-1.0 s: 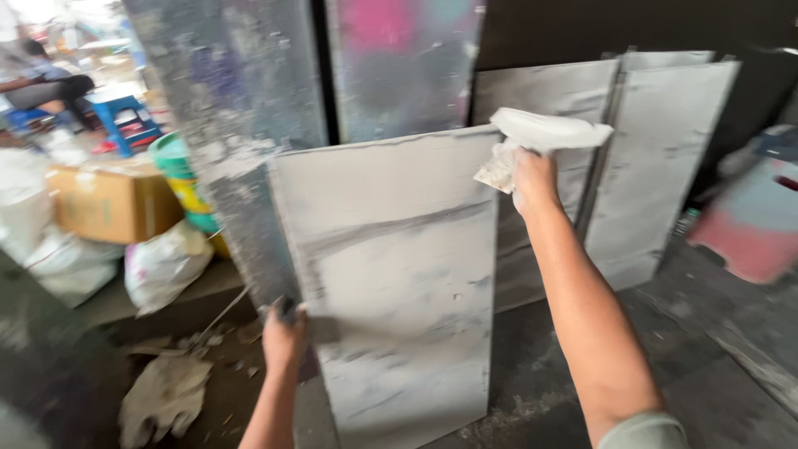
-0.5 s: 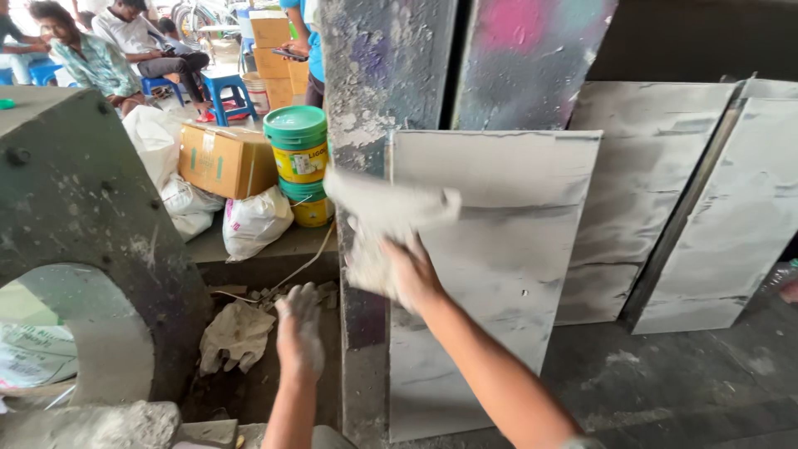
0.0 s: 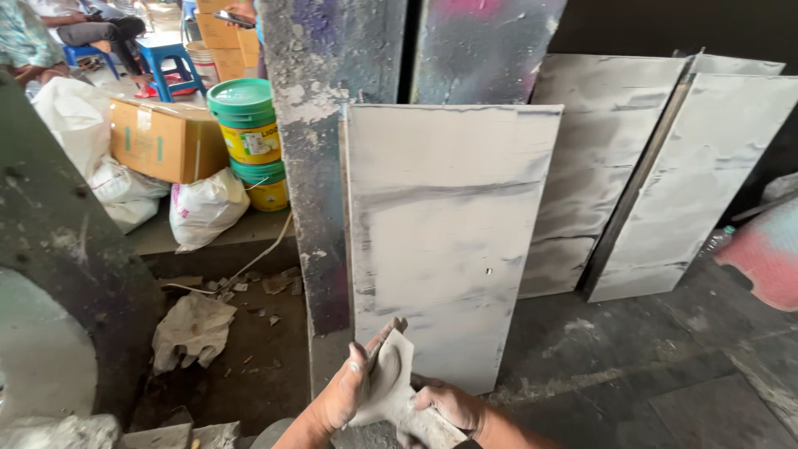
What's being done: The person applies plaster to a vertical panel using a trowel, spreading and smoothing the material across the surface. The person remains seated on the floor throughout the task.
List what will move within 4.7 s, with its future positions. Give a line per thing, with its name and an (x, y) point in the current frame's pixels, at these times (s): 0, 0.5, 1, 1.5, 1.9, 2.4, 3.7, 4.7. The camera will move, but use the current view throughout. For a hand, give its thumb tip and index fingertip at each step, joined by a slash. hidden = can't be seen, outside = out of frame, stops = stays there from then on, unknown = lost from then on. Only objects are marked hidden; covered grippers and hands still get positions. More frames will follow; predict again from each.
wide plaster-covered trowel: (397, 389) (402, 300) (389, 356) (372, 151) (552, 144) (597, 181) (513, 371) hidden
left hand: (352, 344)/(392, 332) (331, 308)/(403, 290) (210, 316)/(278, 251) (287, 400)/(343, 368) (301, 388)/(353, 367) (315, 383)/(359, 366) outside unknown
right hand: (419, 400)/(393, 399) (432, 333)/(411, 300) (431, 352)/(392, 345) (390, 177)/(360, 164) (569, 186)/(544, 166) (578, 205)/(571, 191) (513, 395)/(508, 375) outside

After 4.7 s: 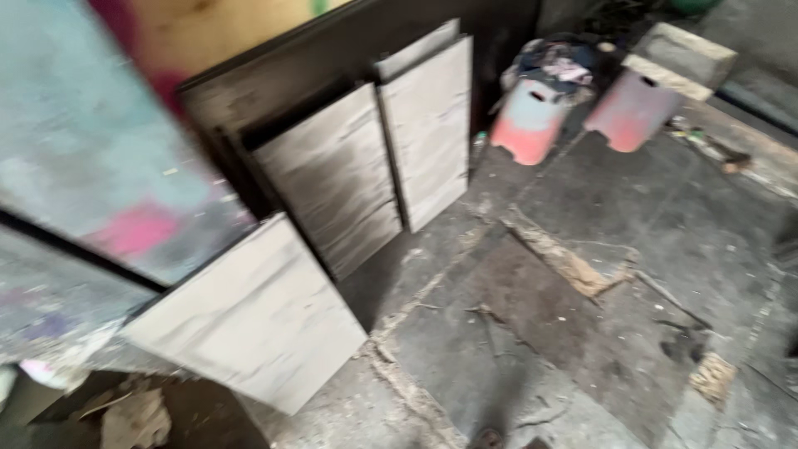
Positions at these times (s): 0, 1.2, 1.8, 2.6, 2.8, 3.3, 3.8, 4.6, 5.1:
wide plaster-covered trowel: hidden outside outside outside (736, 31) (704, 72) hidden hidden hidden
right hand: (486, 426)/(487, 396) outside/(789, 321) outside outside (728, 34)/(731, 31) (685, 106)/(674, 104) (695, 193)/(676, 202) (731, 430)/(719, 442) outside

